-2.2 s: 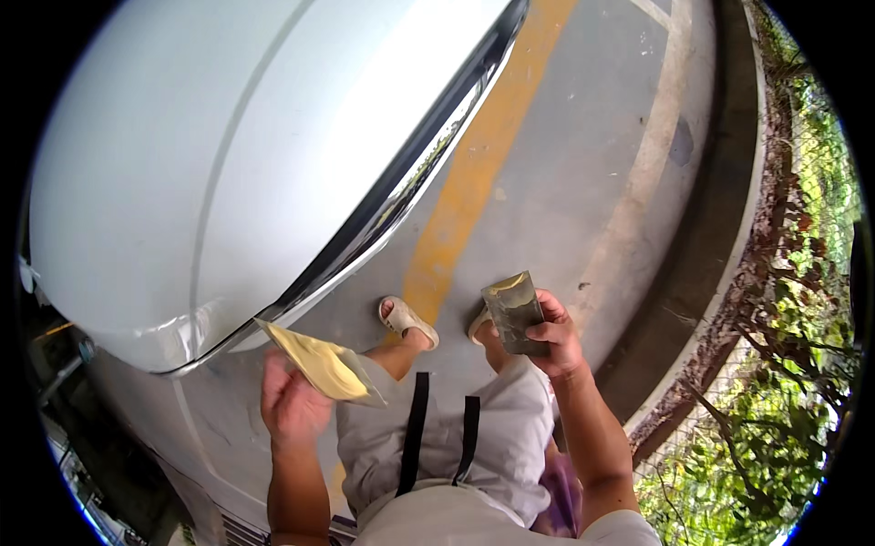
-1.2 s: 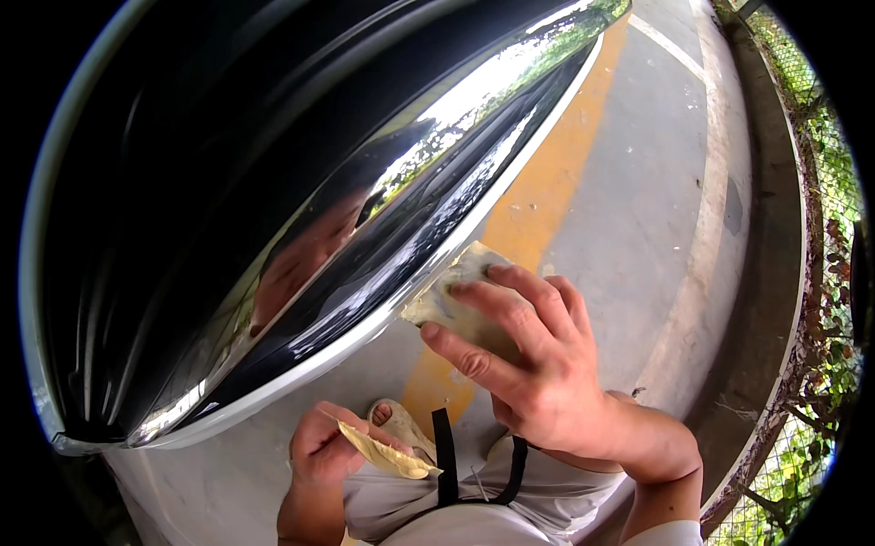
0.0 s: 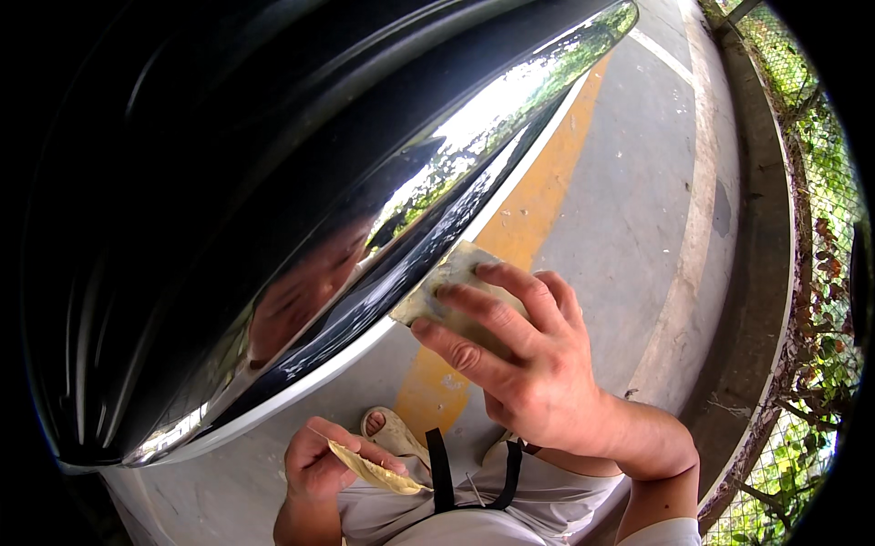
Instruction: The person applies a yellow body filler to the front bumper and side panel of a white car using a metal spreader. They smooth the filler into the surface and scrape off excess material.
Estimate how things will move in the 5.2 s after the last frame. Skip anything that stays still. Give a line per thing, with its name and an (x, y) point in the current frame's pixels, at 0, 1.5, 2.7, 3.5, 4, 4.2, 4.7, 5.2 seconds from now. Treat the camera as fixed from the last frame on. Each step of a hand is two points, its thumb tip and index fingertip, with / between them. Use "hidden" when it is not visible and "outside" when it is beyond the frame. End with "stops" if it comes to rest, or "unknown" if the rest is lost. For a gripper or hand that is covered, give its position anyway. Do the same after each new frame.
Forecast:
metal plate with yellow filler: (372, 468) (384, 474) (438, 428) (432, 427) (424, 454) (422, 457) (417, 460) (414, 460)
metal spreader: (455, 302) (463, 303) (543, 369) (540, 296) (482, 322) (473, 327) (473, 317) (497, 288)
left hand: (349, 449)/(350, 441) (360, 457)/(362, 448) (389, 428)/(399, 419) (393, 420)/(398, 406) (380, 443)/(385, 429) (378, 444)/(384, 432) (376, 447)/(376, 435) (375, 448)/(377, 435)
right hand: (487, 356)/(436, 323) (490, 361)/(450, 324) (566, 402)/(552, 373) (576, 316)/(556, 299) (515, 344)/(482, 332) (511, 348)/(473, 336) (513, 343)/(476, 325) (533, 316)/(497, 293)

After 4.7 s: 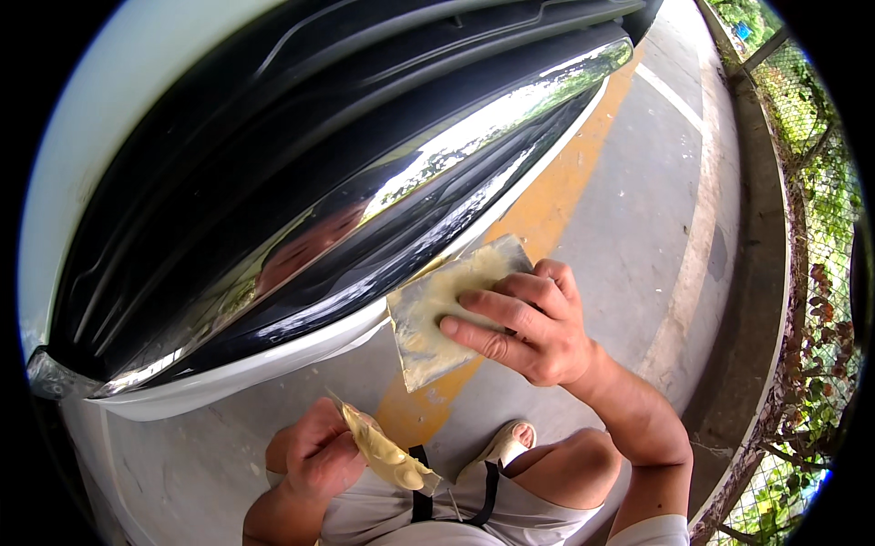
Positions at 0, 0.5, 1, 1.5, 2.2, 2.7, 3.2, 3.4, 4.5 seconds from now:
metal plate with yellow filler: (386, 452) (382, 451) (400, 434) (383, 416) (369, 435) (403, 411) (352, 440) (346, 444) (524, 320)
metal spreader: (458, 310) (484, 285) (525, 257) (523, 315) (464, 298) (482, 417) (470, 310) (473, 287) (596, 357)
left hand: (346, 433)/(347, 419) (344, 433)/(349, 419) (357, 424)/(365, 406) (352, 412)/(355, 382) (339, 424)/(342, 406) (360, 414)/(368, 385) (328, 432)/(325, 405) (324, 434)/(322, 405) (496, 349)/(498, 301)
right hand: (494, 342)/(460, 316) (517, 317)/(484, 289) (550, 294)/(522, 261) (540, 349)/(513, 317) (493, 331)/(462, 308) (530, 390)/(502, 372) (483, 360)/(480, 319) (475, 348)/(476, 304) (595, 398)/(601, 367)

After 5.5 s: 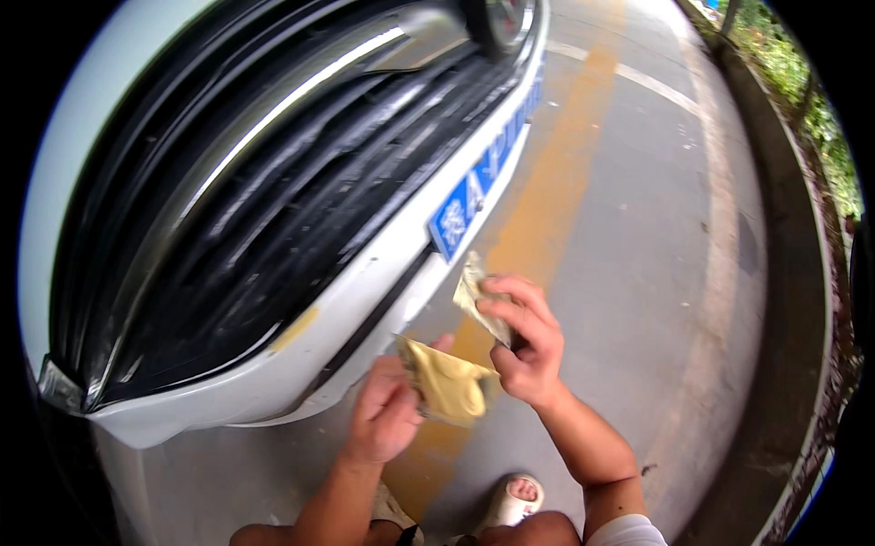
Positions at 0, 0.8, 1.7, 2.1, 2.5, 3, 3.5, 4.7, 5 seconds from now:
metal plate with yellow filler: (447, 381) (424, 385) (428, 381) (441, 378) (441, 372) (448, 393) (432, 389) (409, 391) (405, 414)
metal spreader: (481, 300) (399, 285) (405, 286) (413, 273) (411, 271) (415, 285) (400, 286) (477, 323) (484, 247)
left hand: (409, 387)/(413, 357) (389, 384)/(394, 362) (393, 380)/(396, 347) (402, 381)/(410, 360) (403, 369)/(410, 344) (407, 387)/(411, 364) (397, 384)/(398, 364) (376, 395)/(377, 370) (382, 420)/(378, 387)
right hand: (505, 344)/(480, 306) (380, 347)/(377, 314) (392, 343)/(378, 312) (399, 331)/(389, 305) (402, 315)/(387, 301) (403, 337)/(387, 316) (384, 333)/(367, 313) (500, 346)/(487, 305) (503, 258)/(506, 230)

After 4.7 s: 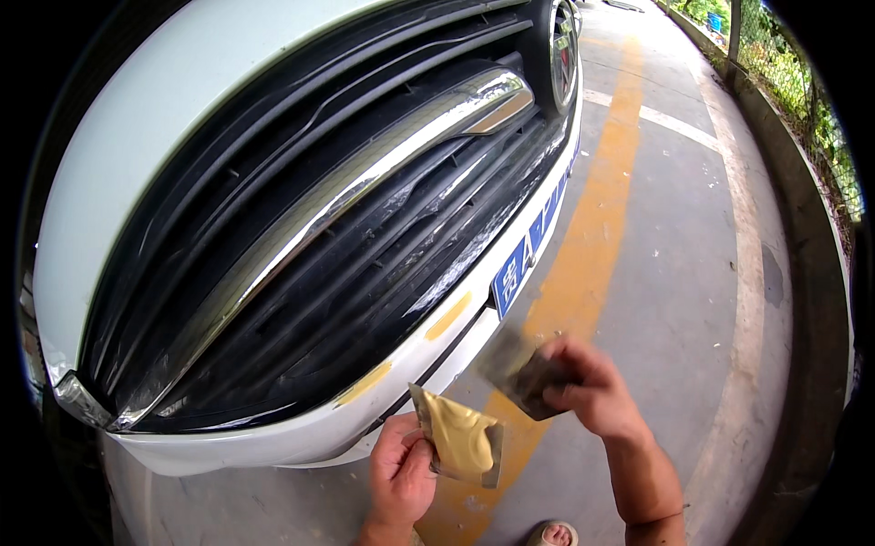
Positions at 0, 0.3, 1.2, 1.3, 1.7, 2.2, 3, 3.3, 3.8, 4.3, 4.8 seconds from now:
metal plate with yellow filler: (458, 435) (454, 457) (504, 438) (525, 458) (583, 464) (506, 488) outside outside outside outside outside
metal spreader: (524, 371) (534, 300) (564, 408) (625, 400) (636, 471) (566, 416) outside outside outside outside outside
left hand: (425, 439)/(428, 415) (431, 463)/(430, 432) (464, 450)/(474, 425) (494, 456)/(512, 431) (547, 465)/(564, 441) (475, 494)/(488, 469) outside outside outside outside outside
right hand: (545, 392)/(533, 354) (551, 311)/(554, 284) (596, 406)/(588, 386) (622, 414)/(617, 368) (621, 438)/(601, 416) (568, 433)/(576, 423) (401, 426)/(413, 407) (398, 413)/(402, 405) (400, 409)/(403, 413) (396, 397)/(403, 406) (391, 389)/(396, 391)

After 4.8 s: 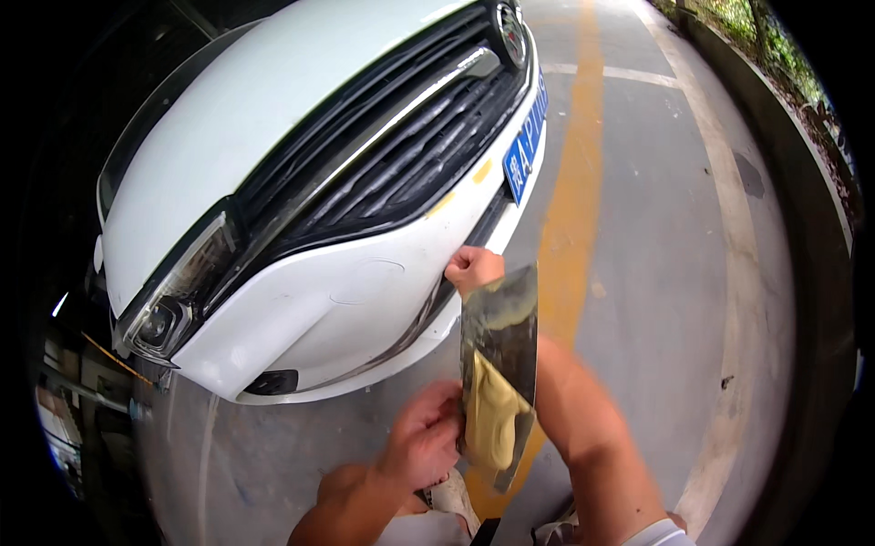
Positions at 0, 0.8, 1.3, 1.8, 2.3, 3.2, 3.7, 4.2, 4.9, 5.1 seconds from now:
metal plate with yellow filler: (495, 415) (489, 432) (490, 426) (495, 430) (505, 420) (555, 360) (514, 322) (501, 382) (505, 330) (506, 320)
metal spreader: (500, 334) (508, 357) (507, 358) (515, 367) (519, 353) (615, 323) (627, 285) (593, 360) (546, 355) (535, 354)
left hand: (458, 416)/(474, 385) (447, 426)/(466, 396) (459, 426)/(477, 399) (459, 431)/(477, 403) (466, 419)/(486, 394) (519, 363)/(531, 346) (489, 335)/(498, 310) (483, 390)/(482, 368) (495, 349)/(487, 324) (498, 345)/(490, 320)
right hand: (450, 264)/(453, 268) (475, 282)/(477, 288) (472, 306)/(475, 268) (435, 311)/(443, 270) (514, 275)/(511, 255) (636, 349)/(602, 303) (628, 313)/(621, 280) (595, 368)/(590, 352) (556, 382)/(539, 357) (550, 379)/(532, 358)

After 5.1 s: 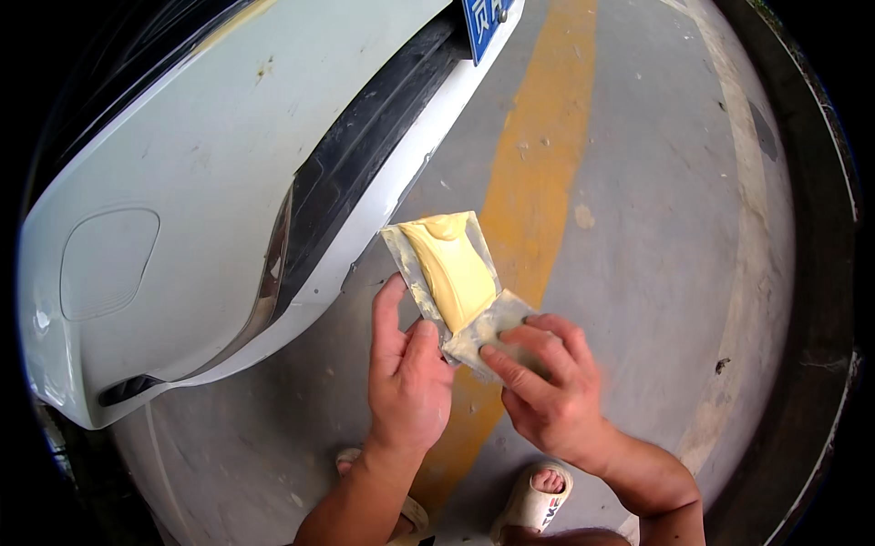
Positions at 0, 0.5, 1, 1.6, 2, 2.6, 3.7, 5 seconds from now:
metal plate with yellow filler: (446, 276) (367, 342) (383, 352) (398, 332) (394, 333) (392, 334) (381, 369) (397, 360)
metal spreader: (500, 340) (518, 225) (459, 177) (450, 177) (449, 179) (445, 179) (441, 168) (483, 144)
left hand: (430, 330)/(413, 272) (352, 365)/(325, 308) (363, 362)/(344, 314) (387, 349)/(374, 298) (386, 352)/(372, 302) (385, 354)/(372, 300) (364, 384)/(340, 326) (370, 371)/(364, 324)
right hand: (523, 382)/(496, 353) (533, 253)/(518, 220) (466, 199)/(453, 186) (457, 198)/(445, 187) (457, 199)/(446, 189) (454, 204)/(442, 188) (417, 191)/(438, 175) (475, 176)/(486, 148)

